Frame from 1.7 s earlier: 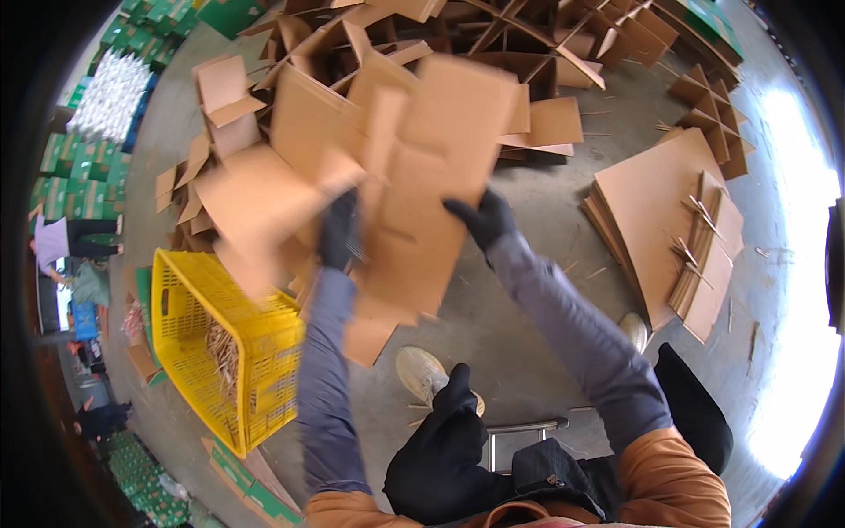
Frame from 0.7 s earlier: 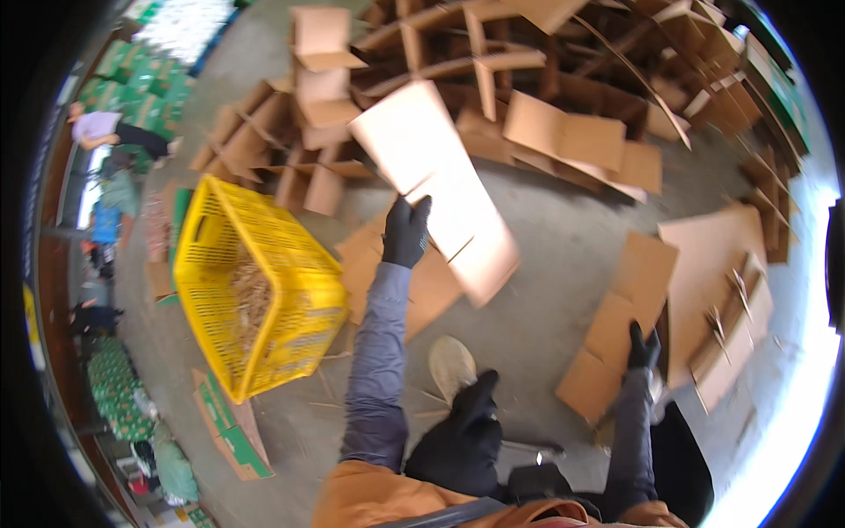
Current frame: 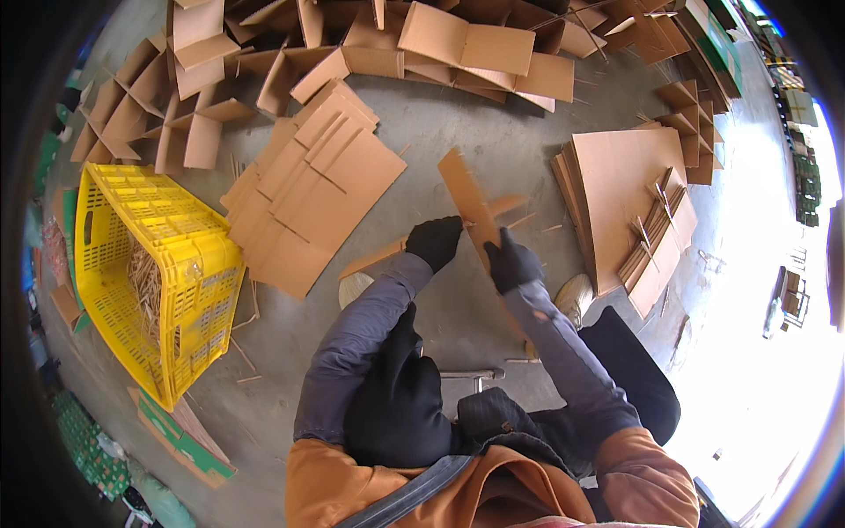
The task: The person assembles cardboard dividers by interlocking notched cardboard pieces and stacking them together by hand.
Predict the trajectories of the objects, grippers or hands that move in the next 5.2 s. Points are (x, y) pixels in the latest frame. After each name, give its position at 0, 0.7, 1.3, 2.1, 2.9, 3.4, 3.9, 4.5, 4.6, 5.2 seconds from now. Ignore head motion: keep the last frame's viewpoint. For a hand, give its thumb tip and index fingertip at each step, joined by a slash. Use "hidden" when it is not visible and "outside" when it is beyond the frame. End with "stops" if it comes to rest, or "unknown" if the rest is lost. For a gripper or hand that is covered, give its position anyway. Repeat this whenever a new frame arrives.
notched cardboard strip: (483, 238) (470, 212) (556, 191) (494, 215) (520, 213) (503, 200) (470, 176) stops
notched cardboard strip: (403, 247) (442, 216) (569, 160) (463, 165) (485, 194) (456, 194) (451, 188) (428, 196) (428, 196) (482, 206)
notched cardboard strip: (337, 211) (332, 210) (419, 211) (429, 261) (467, 251) (467, 251) (467, 251) (448, 273) (440, 278) (440, 278)
notched cardboard strip: hidden hidden (325, 206) (325, 206) (298, 174) (511, 209) (482, 214) (470, 230) (473, 232) (453, 238)
left hand: (455, 230)/(455, 227) (371, 172)/(371, 169) (420, 207)/(420, 202) (477, 254)/(481, 248) (270, 217)/(263, 214) (425, 178)/(424, 169) (440, 204)/(439, 195) (437, 273)/(440, 256) (448, 246)/(444, 216) (431, 210)/(432, 200)
right hand: (486, 243)/(500, 238) (478, 227)/(482, 221) (534, 250)/(548, 238) (486, 272)/(508, 234) (525, 240)/(539, 231) (524, 200)/(542, 186) (486, 199)/(497, 188) (476, 217)/(486, 205) (480, 217)/(490, 203) (461, 232)/(475, 225)

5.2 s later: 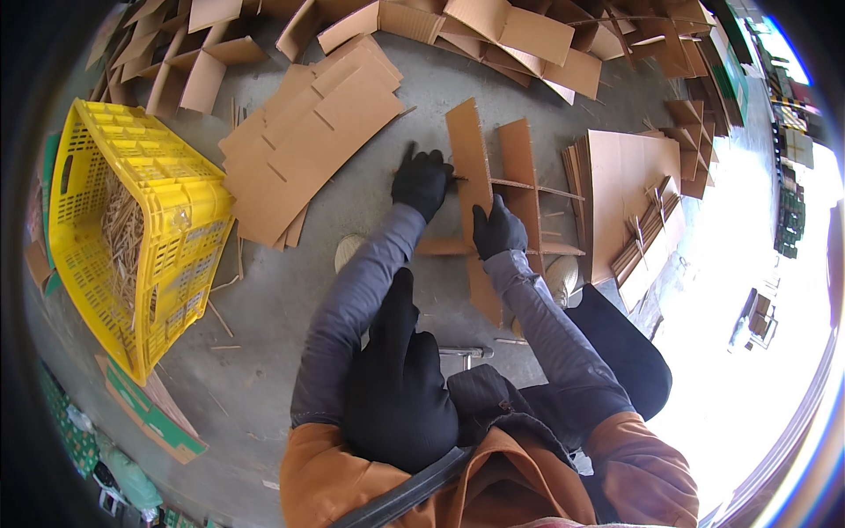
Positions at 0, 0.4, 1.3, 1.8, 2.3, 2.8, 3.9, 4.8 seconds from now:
notched cardboard strip: hidden hidden hidden (335, 155) (340, 140) (413, 180) (457, 204) (466, 208)
notched cardboard strip: hidden hidden hidden hidden hidden (355, 206) (371, 216) (386, 212)
left hand: (448, 180)/(449, 170) (452, 199)/(460, 192) (450, 251)/(459, 243) (441, 221)/(431, 223) (349, 170)/(310, 115) (383, 163)/(354, 128) (424, 198)/(434, 186) (428, 198)/(440, 183)

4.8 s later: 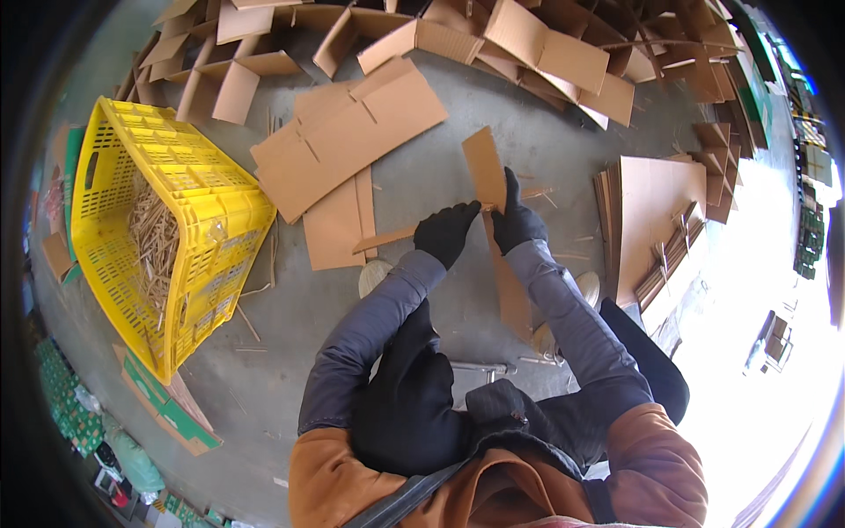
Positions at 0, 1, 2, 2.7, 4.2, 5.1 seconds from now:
notched cardboard strip: (499, 231) (534, 216) (520, 211) (561, 211) (561, 211) (659, 138)
notched cardboard strip: (420, 231) (492, 195) (487, 181) (525, 194) (539, 189) (568, 174)
notched cardboard strip: (354, 143) (341, 138) (482, 247) (505, 262) (505, 262) (518, 272)
notched cardboard strip: hidden hidden (342, 137) (372, 143) (512, 223) (580, 120)
notched cardboard strip: hidden hidden hidden hidden (343, 131) (378, 154)
left hand: (462, 219)/(474, 205) (389, 144)/(360, 118) (511, 255)/(515, 248) (386, 211)/(340, 156) (479, 194)/(485, 186) (379, 188)/(341, 148)
right hand: (496, 212)/(513, 171) (536, 218)/(566, 182) (519, 273)/(525, 271) (517, 235)/(525, 216) (511, 222)/(524, 209) (585, 234)/(599, 223)

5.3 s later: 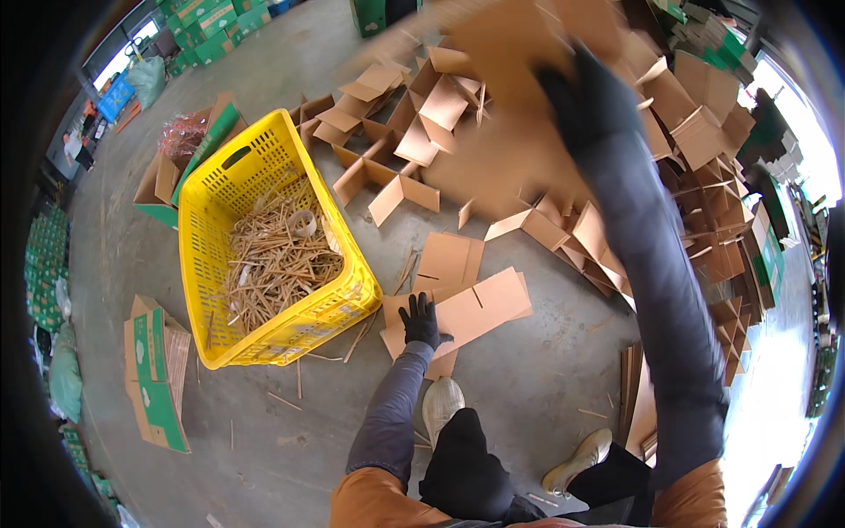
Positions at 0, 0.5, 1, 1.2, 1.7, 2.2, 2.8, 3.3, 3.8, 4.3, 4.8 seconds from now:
notched cardboard strip: (459, 314) (547, 376) (582, 369) (583, 387) (557, 371) (561, 380) (618, 367) (581, 354) (602, 332) stops
notched cardboard strip: hidden (466, 308) (493, 361) (507, 370) (536, 373) (521, 367) (593, 313) (554, 326) (578, 336) (554, 332) (548, 350)
notched cardboard strip: (444, 271) (444, 271) (444, 271) (444, 271) (444, 271) (449, 299) (555, 374) (561, 376) (562, 392) stops
notched cardboard strip: hidden hidden (483, 305) (483, 305) (483, 305) (483, 305) (483, 305) (483, 305) (452, 294) (592, 349) (574, 371)
left hand: (451, 332)/(432, 303) (511, 365)/(502, 353) (534, 358)/(533, 353) (543, 372)/(545, 371) (543, 358)/(545, 351) (436, 293)/(417, 279) (552, 391)/(559, 388) (548, 366)/(550, 358) (435, 324)/(430, 323) (543, 323)/(549, 315) (548, 379)/(555, 372)
right hand: (546, 90)/(560, 72) (567, 375)/(569, 367) (590, 365)/(606, 353) (579, 383)/(595, 365) (558, 391)/(576, 364) (557, 422)/(579, 407) (592, 407)/(612, 389) (571, 413)/(592, 391) (574, 372)/(592, 354) (597, 342)/(609, 337) (568, 355)/(577, 346)

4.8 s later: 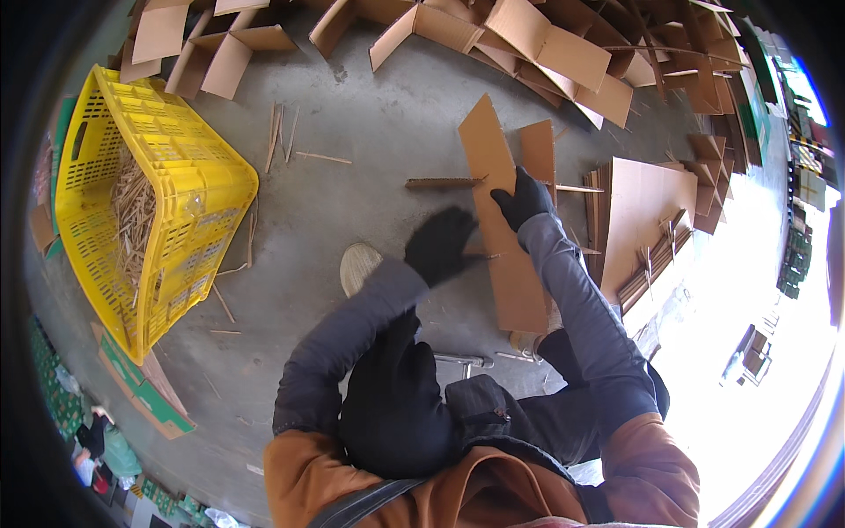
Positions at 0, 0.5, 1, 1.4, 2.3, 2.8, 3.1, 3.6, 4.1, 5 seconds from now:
notched cardboard strip: (539, 158) (539, 158) (539, 158) (539, 158) (539, 158) (520, 224) (560, 266) hidden hidden hidden
notched cardboard strip: (469, 182) (469, 182) (480, 187) (496, 187) (489, 178) (491, 186) (498, 182) hidden hidden hidden
notched cardboard strip: (486, 256) (476, 256) (563, 251) (563, 251) (483, 246) (519, 247) (478, 261) hidden hidden hidden
notched cardboard strip: (504, 218) (494, 218) (485, 220) (483, 216) (476, 212) (472, 221) (475, 230) hidden hidden hidden
bundle of notched cardboard strips: (656, 267) (656, 267) (656, 267) (656, 267) (656, 267) (656, 267) (656, 267) (656, 267) (656, 271) (644, 237)
left hand: (472, 227)/(481, 214) (456, 261)/(459, 255) (472, 265)/(451, 216) (475, 261)/(455, 217) (465, 253)/(474, 247) (460, 264)/(459, 254) (394, 356)/(355, 292) (416, 422)/(401, 402) (430, 338)/(428, 316) (603, 229)/(586, 210)
right hand: (496, 187)/(509, 172) (493, 194)/(508, 183) (487, 210)/(502, 204) (479, 198)/(492, 198) (478, 188)/(492, 187) (472, 200)/(487, 194) (496, 232)/(508, 223) unknown

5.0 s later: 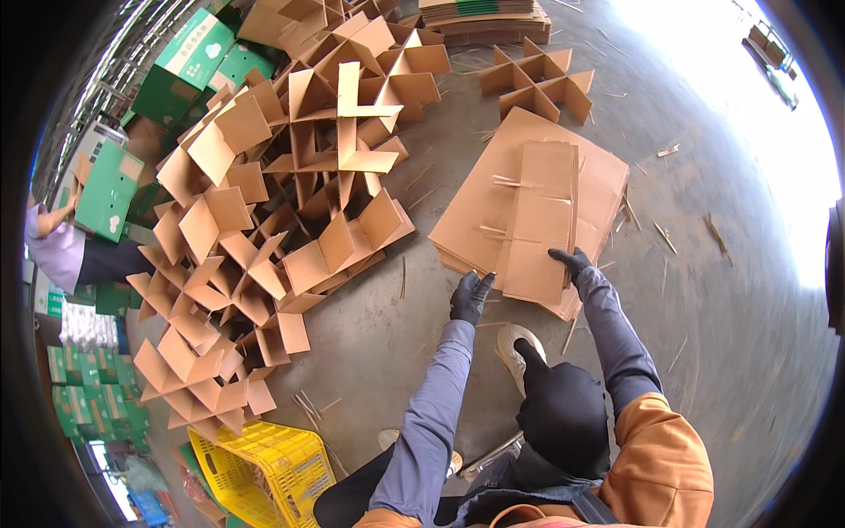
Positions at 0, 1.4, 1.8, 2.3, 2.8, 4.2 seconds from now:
bundle of notched cardboard strips: (539, 222) (344, 392) (342, 391) (339, 385) (325, 387) (333, 388)
left hand: (489, 279)/(477, 276) (370, 432)/(352, 431) (373, 429)/(355, 428) (371, 417)/(354, 417) (353, 428)/(331, 426) (371, 392)/(341, 382)
right hand: (551, 252)/(555, 250) (359, 433)/(333, 405) (349, 419)/(349, 410) (325, 351)/(331, 347) (256, 481)/(245, 472) (509, 241)/(512, 233)

